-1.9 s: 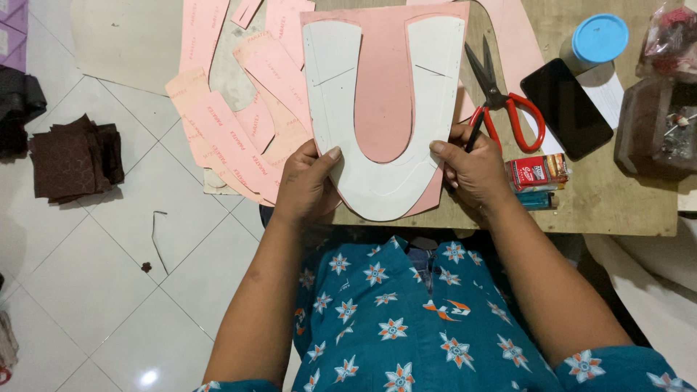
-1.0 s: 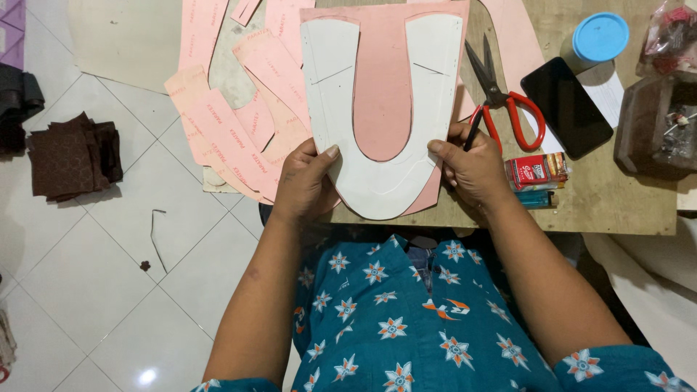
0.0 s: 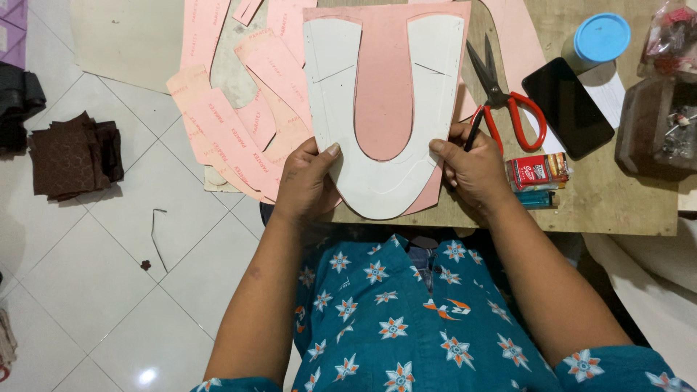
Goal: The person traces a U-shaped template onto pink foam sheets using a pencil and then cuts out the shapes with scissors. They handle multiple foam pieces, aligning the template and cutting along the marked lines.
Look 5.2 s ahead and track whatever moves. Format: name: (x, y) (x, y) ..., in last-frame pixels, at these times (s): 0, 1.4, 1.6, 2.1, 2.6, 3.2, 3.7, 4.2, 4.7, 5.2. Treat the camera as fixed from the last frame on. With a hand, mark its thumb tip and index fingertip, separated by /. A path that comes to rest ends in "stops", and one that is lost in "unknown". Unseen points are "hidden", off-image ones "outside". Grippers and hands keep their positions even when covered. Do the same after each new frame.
pink foam sheet with white U-shaped template: (384, 107) (386, 107) (385, 107) (384, 108) (382, 109) (386, 108) (385, 110) (385, 111) (402, 117) (401, 120)
black pencil: (473, 131) (472, 131) (472, 131) (471, 132) (471, 132) (473, 130) (474, 131) (481, 128) (512, 111) (515, 115)
left hand: (335, 148)/(344, 138) (335, 146)/(344, 137) (336, 146)/(345, 136) (336, 147)/(344, 137) (337, 150)/(343, 137) (337, 150)/(345, 138) (336, 151)/(346, 137) (325, 127)/(329, 108) (333, 138)/(339, 122) (329, 138)/(339, 126)
right hand: (434, 143)/(439, 138) (433, 145)/(437, 139) (433, 144)/(437, 139) (432, 145)/(437, 140) (432, 146)/(438, 137) (435, 145)/(439, 140) (435, 145)/(441, 141) (448, 140)/(451, 139) (479, 116)/(477, 122) (480, 118)/(479, 125)

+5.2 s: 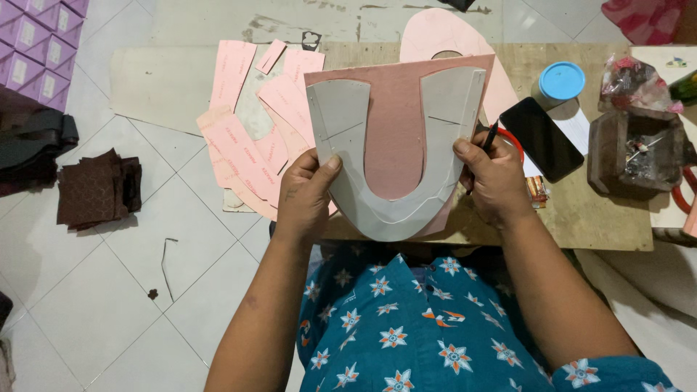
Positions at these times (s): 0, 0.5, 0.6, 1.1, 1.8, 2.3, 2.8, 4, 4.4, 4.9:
pink foam sheet with white U-shaped template: (394, 146) (394, 153) (393, 157) (393, 159) (388, 160) (390, 158) (379, 148) (383, 142) (388, 132) (386, 140)
black pencil: (489, 140) (489, 137) (489, 136) (487, 138) (482, 141) (481, 145) (474, 153) (474, 153) (481, 149) (470, 154)
left hand: (334, 160)/(342, 151) (337, 160)/(342, 154) (337, 160)/(343, 156) (340, 160)/(344, 156) (336, 160)/(340, 156) (336, 164)/(340, 159) (325, 158)/(331, 148) (335, 164)/(335, 149) (353, 182)/(354, 164) (359, 192)/(360, 174)
right hand: (460, 144)/(461, 150) (458, 142)/(457, 150) (458, 142)/(457, 147) (454, 144)/(456, 147) (444, 153)/(449, 155) (447, 153)/(455, 159) (442, 165)/(444, 160) (441, 165)/(447, 164) (447, 156)/(448, 156) (438, 162)/(443, 158)

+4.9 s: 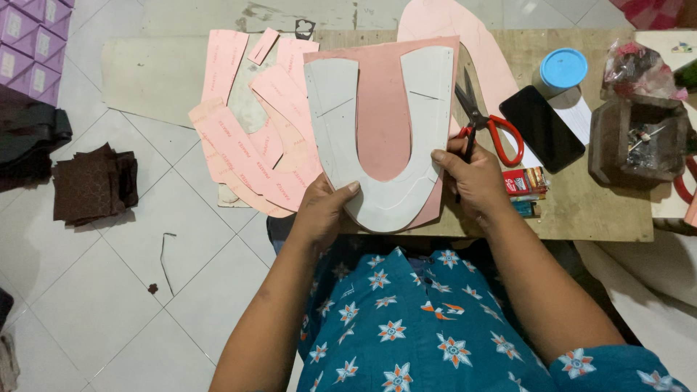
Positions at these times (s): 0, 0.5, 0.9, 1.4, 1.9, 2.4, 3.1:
left hand: (356, 186)/(357, 167) (355, 187)/(357, 170) (354, 185)/(356, 171) (331, 162)/(339, 150) stops
right hand: (436, 154)/(442, 150) (437, 155)/(445, 153) (441, 158)/(447, 158) (439, 163)/(444, 161) (437, 163)/(442, 163) stops

